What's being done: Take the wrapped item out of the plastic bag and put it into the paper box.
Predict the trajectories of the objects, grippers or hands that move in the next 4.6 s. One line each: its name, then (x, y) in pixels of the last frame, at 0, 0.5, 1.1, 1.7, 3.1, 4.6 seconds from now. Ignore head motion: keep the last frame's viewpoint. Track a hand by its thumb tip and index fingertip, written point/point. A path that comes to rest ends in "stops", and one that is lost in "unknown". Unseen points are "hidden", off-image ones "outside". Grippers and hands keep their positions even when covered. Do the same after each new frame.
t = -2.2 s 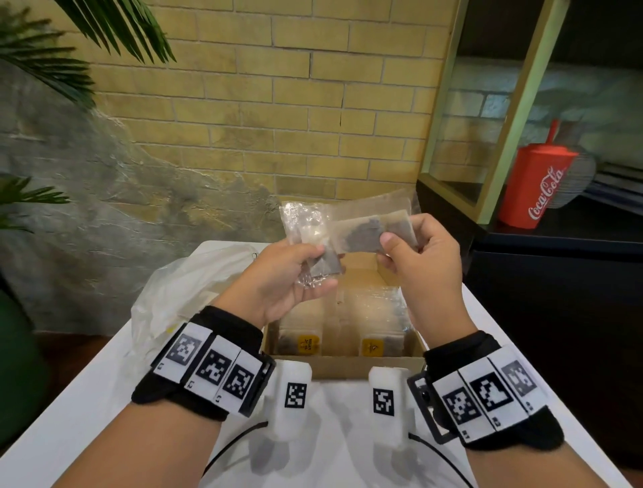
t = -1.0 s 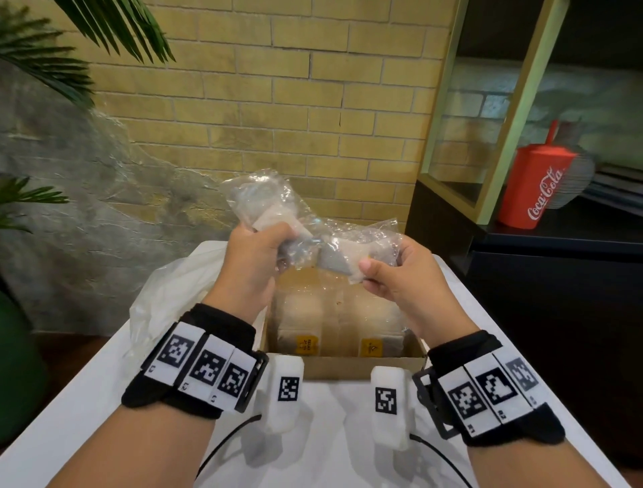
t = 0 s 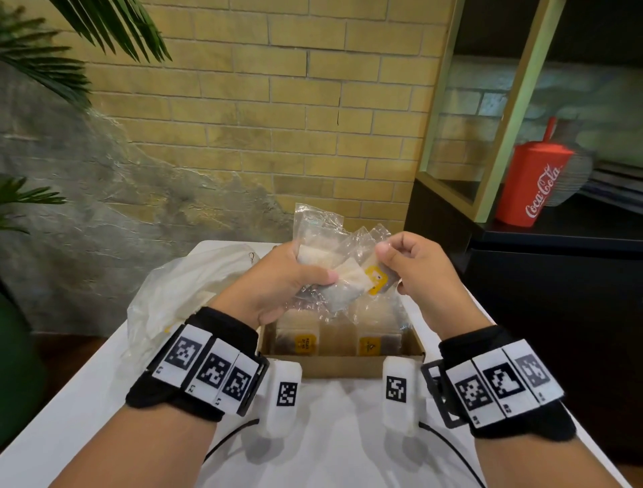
bunch of wrapped tea bags: (327, 257) (298, 237) (343, 246) (345, 243) (352, 239) (418, 219)
left hand: (337, 280)/(338, 260) (303, 248)/(308, 227) (326, 215)/(367, 223) (350, 268)/(358, 250) (342, 255)/(324, 243) (308, 302)/(315, 298)
right hand: (376, 242)/(374, 254) (413, 249)/(414, 217) (311, 260)/(312, 267) (324, 283)/(338, 239) (345, 262)/(339, 250) (402, 235)/(397, 219)

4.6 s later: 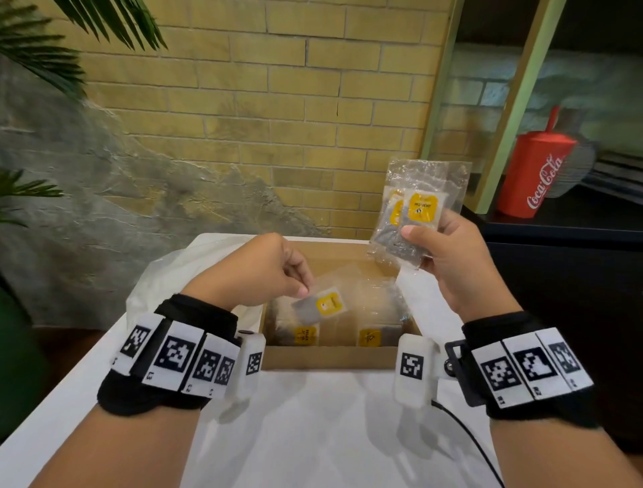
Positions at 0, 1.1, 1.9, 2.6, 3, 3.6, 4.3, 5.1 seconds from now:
bunch of wrapped tea bags: (419, 209) (355, 233) (313, 219) (347, 233) (386, 230) (412, 214) (363, 244) (375, 336)
wrapped tea bag with yellow tag: (323, 301) (302, 333) (302, 333) (302, 333) (302, 333) hidden hidden hidden
wrapped tea bag with yellow tag: hidden (370, 229) (369, 331) (375, 336) (375, 336) (375, 336) (375, 336) hidden
wrapped tea bag with yellow tag: hidden hidden hidden (327, 219) (324, 219) (302, 330) (302, 336) hidden
left hand: (307, 293)/(314, 289) (359, 252)/(359, 230) (319, 224)/(316, 210) (341, 236)/(347, 227) (318, 230)/(321, 239) (298, 313)/(306, 315) (321, 249)/(327, 254) (297, 329)/(311, 307)
right hand: (402, 226)/(397, 209) (353, 251)/(346, 233) (380, 329)/(375, 335) (341, 266)/(350, 262) (378, 252)/(372, 234) (404, 235)/(402, 220) (366, 270)/(356, 253) (377, 316)/(367, 296)

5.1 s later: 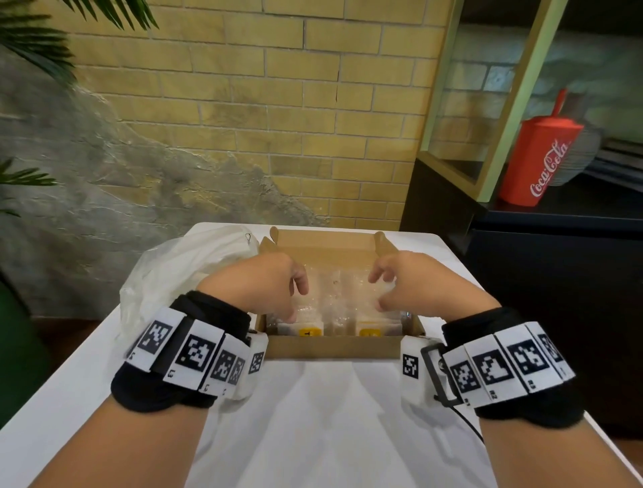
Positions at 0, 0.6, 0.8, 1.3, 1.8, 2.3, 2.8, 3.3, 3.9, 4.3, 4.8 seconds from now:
bunch of wrapped tea bags: hidden hidden hidden hidden hidden hidden hidden hidden (234, 256) (289, 201) (354, 213)
left hand: (295, 319)/(309, 296) (286, 300)/(296, 296) (298, 306)/(309, 310) (303, 337)/(285, 342) (294, 319)/(297, 323) (300, 260)/(303, 251) (219, 315)/(201, 295) (217, 296)/(207, 295) (226, 239)/(213, 262) (275, 200)/(271, 206) (350, 205)/(347, 206)
right hand: (377, 306)/(366, 285) (406, 300)/(379, 287) (393, 308)/(371, 310) (390, 327)/(384, 339) (393, 321)/(380, 331) (374, 265)/(352, 259) (357, 269)/(338, 255) (355, 262)/(335, 254) (358, 262)/(340, 256) (349, 248)/(354, 206) (361, 223)/(374, 192)

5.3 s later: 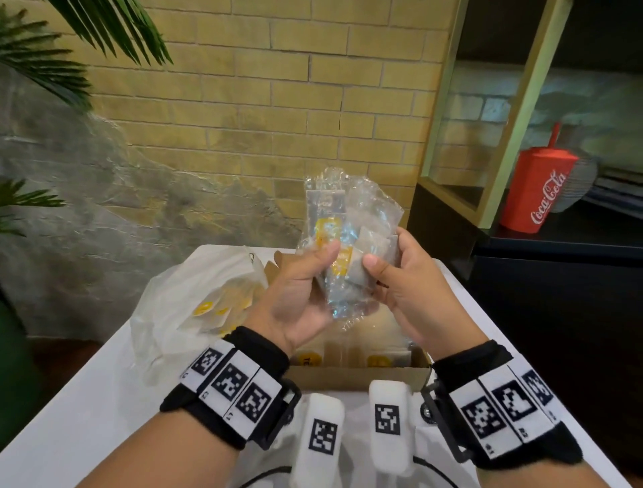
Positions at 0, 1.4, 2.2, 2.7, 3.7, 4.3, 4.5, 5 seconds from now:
bunch of wrapped tea bags: (349, 247) (323, 234) (308, 226) (327, 241) (357, 270) (370, 256) (375, 248) (376, 248)
left hand: (345, 242)/(368, 235) (324, 231)/(335, 229) (301, 215)/(316, 215) (317, 227)/(328, 222) (349, 289)/(350, 248) (347, 260)/(354, 247) (346, 263)/(350, 244) (348, 256)/(349, 243)
right hand: (361, 255)/(364, 224) (376, 240)/(375, 241) (382, 244)/(402, 214) (338, 274)/(330, 269) (375, 291)/(373, 296) (385, 253)/(388, 255) (393, 244)/(394, 244) (398, 242)/(398, 243)

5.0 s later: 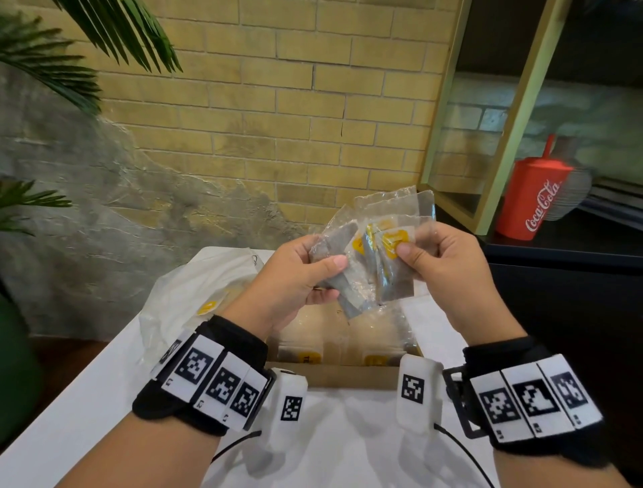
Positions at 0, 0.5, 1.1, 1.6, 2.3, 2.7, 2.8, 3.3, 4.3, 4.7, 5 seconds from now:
bunch of wrapped tea bags: (374, 252) (374, 254) (361, 266) (408, 256) (371, 271) (370, 267) (370, 267) (377, 264) (375, 264) (379, 259) (393, 257)
left hand: (347, 259)/(349, 246) (351, 262)/(350, 245) (349, 265)/(351, 247) (326, 242)/(322, 223) (335, 275)/(369, 253) (333, 264)/(359, 237) (332, 265)/(356, 234) (308, 223)/(304, 215) (356, 260)/(361, 250) (323, 219)/(322, 207) (296, 212)/(285, 195)
right hand: (395, 246)/(394, 247) (397, 246)/(387, 242) (376, 260)/(367, 252) (420, 247)/(441, 208) (384, 243)/(362, 259) (374, 250)/(361, 257) (375, 250)/(364, 260) (383, 249)/(374, 260) (381, 259)/(382, 269) (381, 254)/(386, 272) (395, 253)/(398, 269)

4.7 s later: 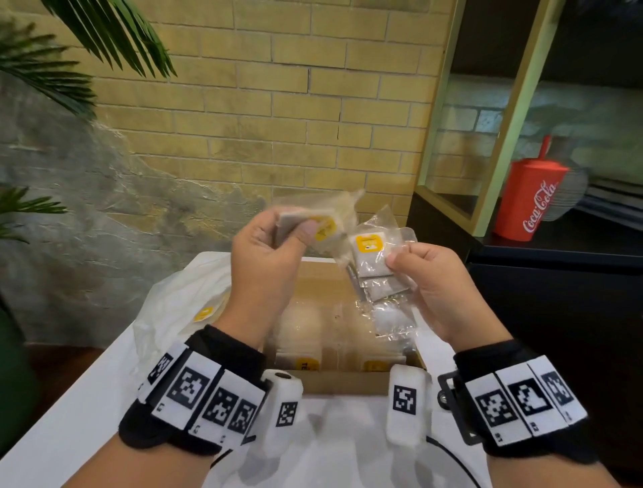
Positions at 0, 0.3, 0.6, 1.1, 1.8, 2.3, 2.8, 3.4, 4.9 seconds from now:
bunch of wrapped tea bags: (377, 264) (391, 261) (351, 266) (360, 260) (433, 230) (408, 237) (349, 251) (324, 247) (296, 232)
wrapped tea bag with yellow tag: hidden hidden hidden hidden (315, 353) (304, 364) stops
wrapped tea bag with yellow tag: hidden hidden hidden hidden hidden hidden (350, 247) (387, 244) (376, 362)
left hand: (319, 223)/(318, 211) (292, 217)/(280, 200) (327, 240)/(322, 236) (338, 232)/(314, 271) (298, 341)/(301, 340) (305, 335)/(304, 327) (373, 279)/(370, 253) (337, 259)/(343, 250) (306, 243)/(304, 232)
right hand: (378, 258)/(384, 276) (393, 257)/(396, 273) (367, 264)/(376, 286) (362, 259)/(376, 283) (437, 232)/(426, 233) (414, 237)/(405, 244) (354, 254)/(345, 249) (384, 253)/(388, 246) (387, 354)/(389, 355)

